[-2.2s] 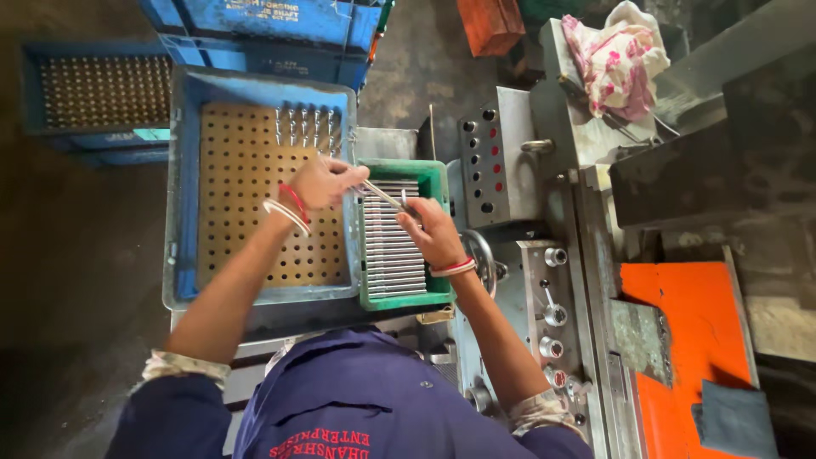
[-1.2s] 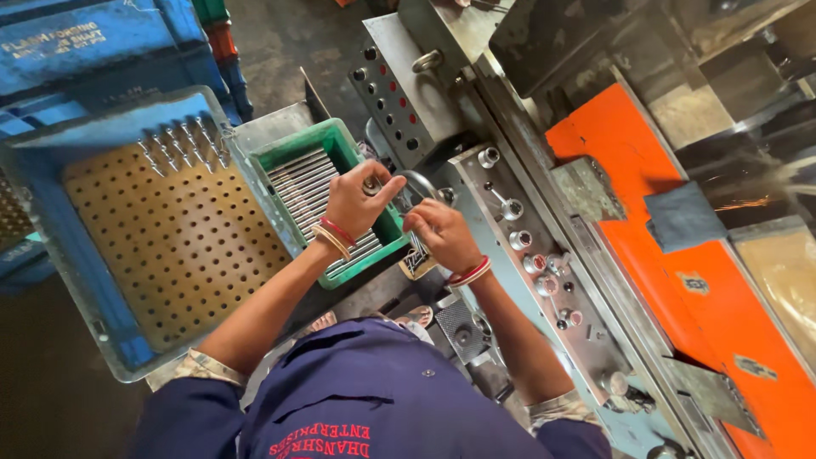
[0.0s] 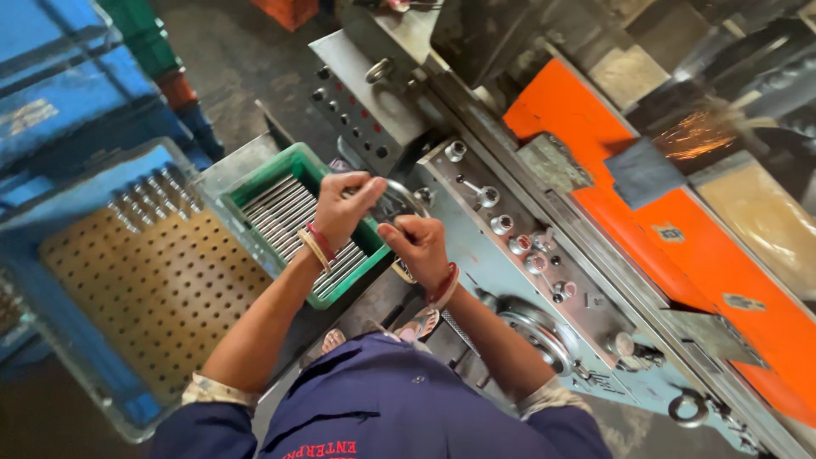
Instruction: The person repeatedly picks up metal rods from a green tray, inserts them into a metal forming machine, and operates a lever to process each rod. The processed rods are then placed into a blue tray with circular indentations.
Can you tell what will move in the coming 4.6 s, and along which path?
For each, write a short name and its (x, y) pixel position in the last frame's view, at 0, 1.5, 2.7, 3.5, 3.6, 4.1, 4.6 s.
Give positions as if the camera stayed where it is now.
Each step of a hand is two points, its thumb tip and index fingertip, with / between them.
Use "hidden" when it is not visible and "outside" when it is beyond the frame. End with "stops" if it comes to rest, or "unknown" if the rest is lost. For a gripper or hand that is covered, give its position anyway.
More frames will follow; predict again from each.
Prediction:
steel rod: (320, 255) (676, 156) hidden hidden (666, 187) (707, 177) (700, 172)
left hand: (367, 178)/(364, 197) (751, 112)/(746, 115) (697, 187)/(690, 188) (719, 165)/(712, 167) (739, 149)/(730, 153) (749, 111)/(743, 123) (735, 104)/(732, 119)
right hand: (387, 235)/(401, 256) outside outside outside outside outside outside

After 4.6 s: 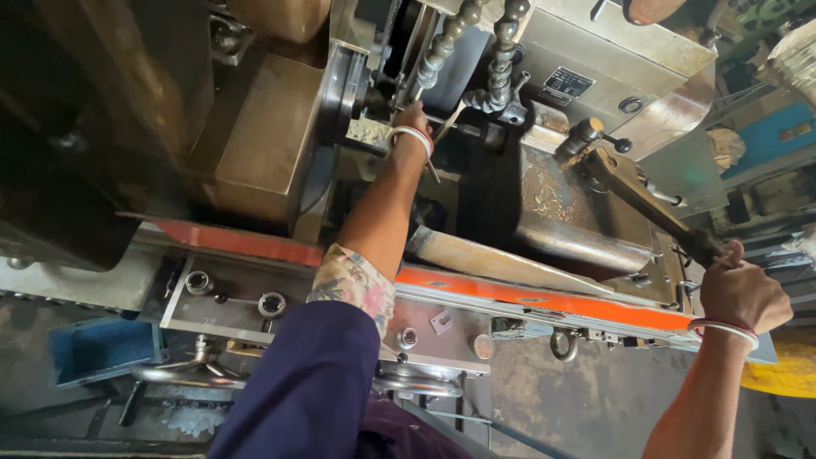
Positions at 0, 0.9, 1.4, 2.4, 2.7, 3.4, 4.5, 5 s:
steel rod: (431, 167) (441, 161) (439, 163) (429, 120) (428, 118) hidden hidden hidden
steel rod: (449, 124) (443, 118) (433, 115) (415, 110) (420, 111) hidden hidden outside
small metal driving clamp: hidden (394, 109) (393, 106) (390, 101) (393, 103) (392, 127) outside outside
long metal machine lever: (650, 207) (653, 203) (639, 205) (656, 197) (641, 205) (588, 234) hidden hidden
left hand: (417, 88)/(425, 104) (406, 84)/(428, 100) (407, 98)/(412, 105) (394, 94)/(393, 92) (394, 97)/(390, 96) (419, 136)/(424, 127) outside outside
right hand: (736, 249)/(734, 283) (741, 246)/(739, 279) (723, 263)/(716, 294) (744, 236)/(741, 266) (725, 255)/(727, 292) (313, 359)/(315, 337) outside outside

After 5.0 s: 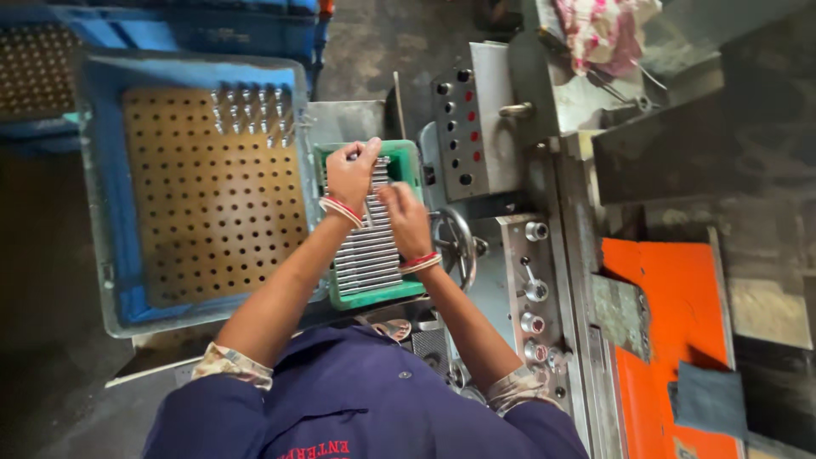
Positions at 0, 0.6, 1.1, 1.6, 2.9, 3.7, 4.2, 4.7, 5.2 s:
steel rod: (367, 210) (343, 158) (351, 161) (351, 161) (351, 161) (351, 161) hidden hidden hidden
steel rod: hidden hidden hidden (302, 168) hidden hidden (348, 200) (473, 255) (804, 380)
small metal driving clamp: (353, 156) (221, 189) (246, 167) (273, 144) (410, 254) (422, 282) hidden hidden hidden
small hex key: hidden hidden hidden (406, 197) (431, 291) (429, 324) hidden hidden hidden
left hand: (380, 142)/(379, 163) (240, 173)/(249, 188) (266, 144)/(265, 144) (290, 148)/(282, 149) (439, 259)/(425, 257) (448, 295)/(433, 300) (353, 171)/(354, 178) (516, 222)/(515, 225) outside
right hand: (387, 192)/(385, 194) (358, 159)/(358, 151) (378, 171)/(379, 160) (385, 203)/(388, 188) (434, 312)/(431, 311) (417, 338)/(426, 361) (501, 369)/(492, 390) outside outside

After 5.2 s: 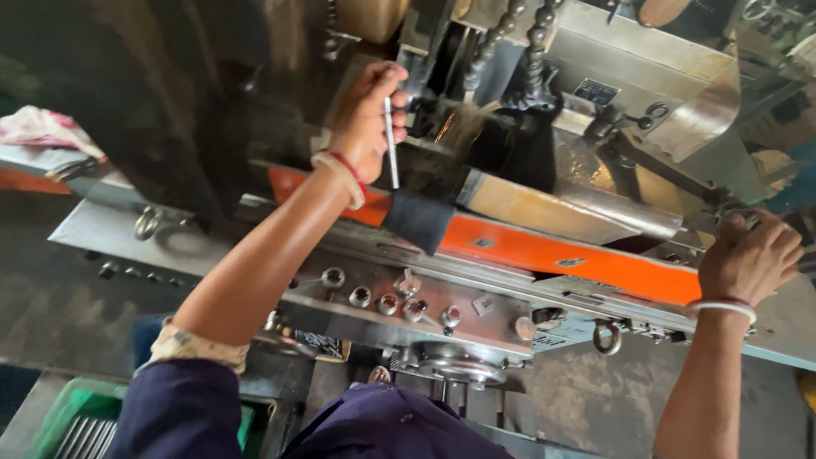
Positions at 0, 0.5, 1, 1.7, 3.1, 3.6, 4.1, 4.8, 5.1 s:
steel rod: (390, 143) (436, 187) hidden hidden (482, 162) (478, 163) (473, 148) (466, 126) (476, 118)
long metal machine lever: (669, 172) (674, 181) (677, 182) (678, 180) (680, 184) (682, 184) (674, 183) (693, 180) (690, 181)
left hand: (396, 74)/(398, 78) (462, 129)/(459, 137) (469, 175)/(467, 176) (471, 183)/(471, 182) (474, 94)/(477, 104) (465, 97)/(472, 109) (455, 98)/(462, 103) (450, 96)/(456, 102) (448, 96)/(448, 96)
right hand: (736, 237)/(750, 231) (759, 204)/(766, 245) (762, 204)/(768, 247) (765, 213)/(770, 248) (771, 208)/(776, 252) (773, 212)/(778, 255) (754, 220)/(754, 261) (781, 204)/(785, 243) (776, 200)/(784, 242)

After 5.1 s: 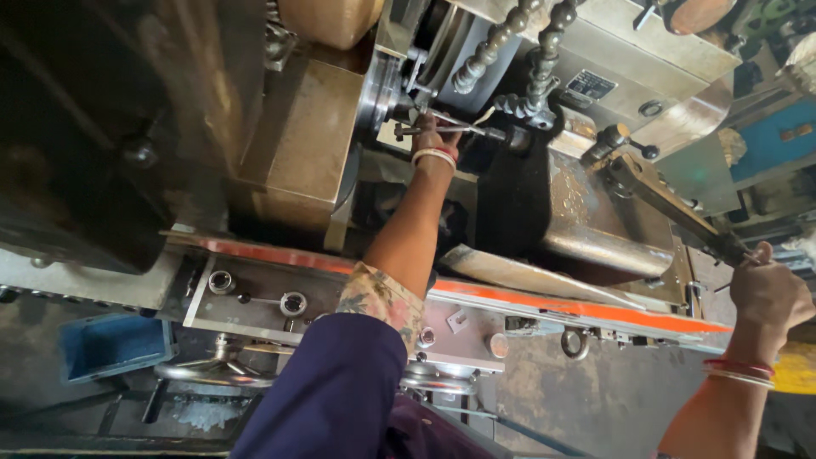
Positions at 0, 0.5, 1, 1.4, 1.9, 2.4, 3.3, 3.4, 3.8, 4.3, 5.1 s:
steel rod: (446, 119) (451, 120) (295, 205) (69, 328) outside outside outside outside outside outside hidden
small metal driving clamp: (423, 111) (422, 109) (432, 129) (230, 282) outside outside outside outside hidden hidden outside
long metal machine lever: (678, 214) (673, 213) (663, 188) stops
left hand: (424, 101)/(424, 99) (423, 104)/(435, 101) (468, 147)/(462, 143) (37, 323)/(51, 316) outside outside outside outside outside outside outside
right hand: (763, 247)/(761, 285) (730, 263)/(763, 267) (318, 353)/(314, 327) (247, 336)/(247, 311) (13, 437)/outside outside outside outside outside outside outside

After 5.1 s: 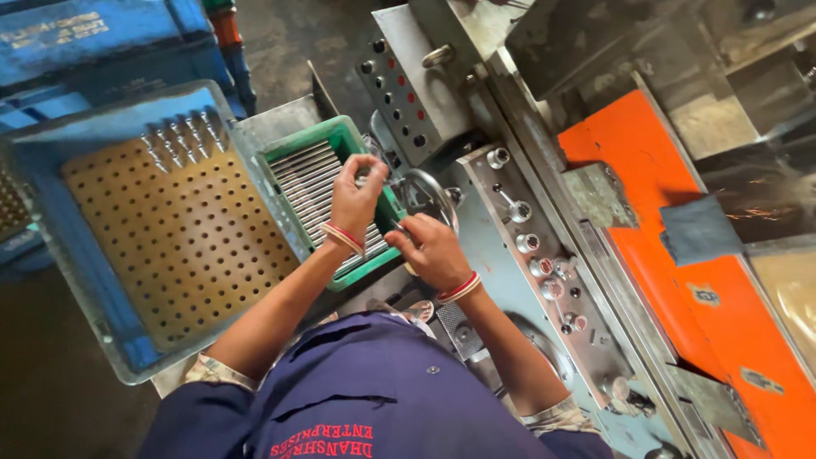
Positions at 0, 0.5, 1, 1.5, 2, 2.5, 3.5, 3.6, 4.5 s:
steel rod: (363, 236) (344, 256) (315, 224) (295, 202) (524, 163) (791, 174) (688, 230) (687, 230) (678, 244)
small metal driving clamp: (363, 175) (376, 195) (391, 199) (543, 177) (691, 156) outside hidden hidden hidden
small hex key: (398, 226) (404, 215) (417, 232) hidden hidden hidden hidden hidden hidden
left hand: (380, 166)/(380, 171) (397, 189)/(390, 212) (423, 194)/(409, 217) (296, 175)/(301, 182) (576, 104)/(574, 107) outside (709, 230)/(700, 229) (707, 230)/(700, 230) (701, 239)/(699, 239)
right hand: (392, 234)/(406, 235) (414, 228)/(414, 219) (421, 243)/(432, 270) (517, 330)/(512, 351) (693, 447)/(711, 446) outside outside stops

